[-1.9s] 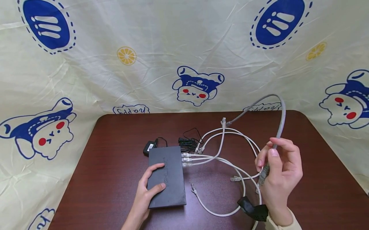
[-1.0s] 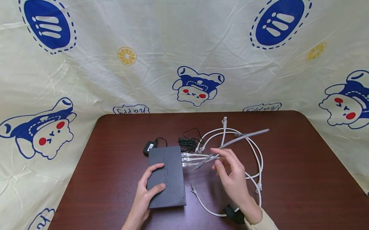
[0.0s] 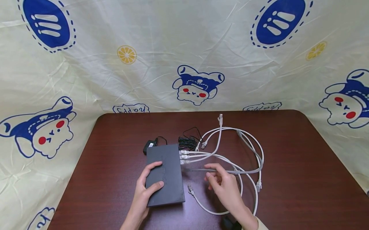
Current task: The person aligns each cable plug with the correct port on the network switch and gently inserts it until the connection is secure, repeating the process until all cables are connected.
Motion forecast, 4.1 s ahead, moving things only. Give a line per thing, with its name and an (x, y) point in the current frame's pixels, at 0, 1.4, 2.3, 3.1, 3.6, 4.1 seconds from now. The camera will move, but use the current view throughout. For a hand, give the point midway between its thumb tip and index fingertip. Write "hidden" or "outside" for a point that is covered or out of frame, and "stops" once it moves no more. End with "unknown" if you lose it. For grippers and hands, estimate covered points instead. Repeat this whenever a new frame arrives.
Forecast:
gray ethernet cable: (254, 171) (248, 182) (253, 185) stops
right hand: (212, 170) (197, 177) (202, 178) (207, 172) (208, 169) (211, 170)

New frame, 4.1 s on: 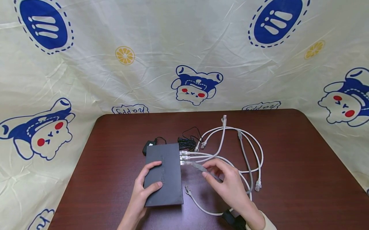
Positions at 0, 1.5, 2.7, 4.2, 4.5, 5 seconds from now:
right hand: (209, 170) (207, 168) (203, 170) (199, 171) stops

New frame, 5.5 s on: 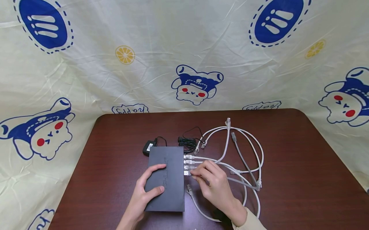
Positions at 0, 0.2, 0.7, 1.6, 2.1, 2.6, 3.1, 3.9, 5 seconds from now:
white ethernet cable: (259, 145) (259, 145) (259, 145) (259, 145) (259, 145) (259, 145) (260, 145) (259, 147) (248, 145)
right hand: (198, 173) (198, 172) (211, 164) (240, 159) (244, 161) (245, 164) (244, 168) (246, 162) (239, 155)

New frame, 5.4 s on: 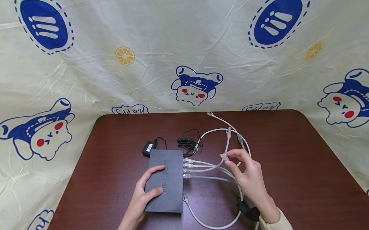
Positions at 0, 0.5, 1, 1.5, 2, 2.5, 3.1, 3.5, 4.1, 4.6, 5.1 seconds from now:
white ethernet cable: (249, 152) (243, 152) (259, 164) (259, 165) (260, 163) (260, 163) (260, 164) stops
right hand: (231, 158) (222, 164) (216, 167) (207, 171) (203, 173) (201, 178) (198, 179) (198, 180) (197, 180) (197, 182) (201, 180)

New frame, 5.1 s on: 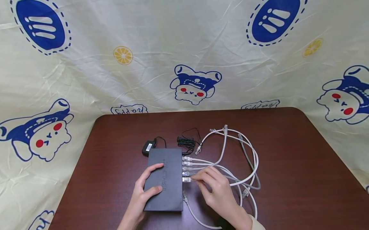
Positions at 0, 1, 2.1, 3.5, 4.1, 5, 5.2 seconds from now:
white ethernet cable: (249, 142) (249, 142) (249, 142) (249, 142) (252, 142) (264, 138) (262, 136)
right hand: (200, 178) (228, 162) (259, 158) (261, 168) (261, 166) (267, 161) (262, 161)

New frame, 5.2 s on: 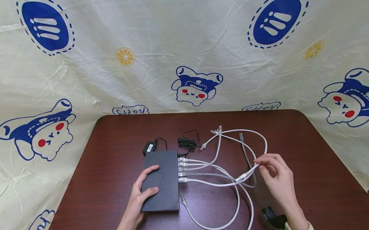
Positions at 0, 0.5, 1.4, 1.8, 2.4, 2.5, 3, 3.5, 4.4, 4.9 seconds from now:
dark gray network switch: (161, 181) (162, 180) (163, 180) (164, 180) (166, 179) (166, 179) (168, 179) (169, 176) (171, 172) (173, 171)
white ethernet cable: (264, 137) (261, 135) (254, 147) (257, 149) (255, 153) (255, 154) (255, 156) (254, 158) (255, 166) (257, 168)
left hand: (166, 175) (166, 175) (167, 175) (169, 174) (170, 174) (171, 174) (173, 173) (174, 172) (175, 168) (177, 167)
right hand: (262, 162) (250, 161) (239, 164) (232, 164) (221, 165) (220, 165) (219, 165) (210, 173) (206, 178) (205, 177)

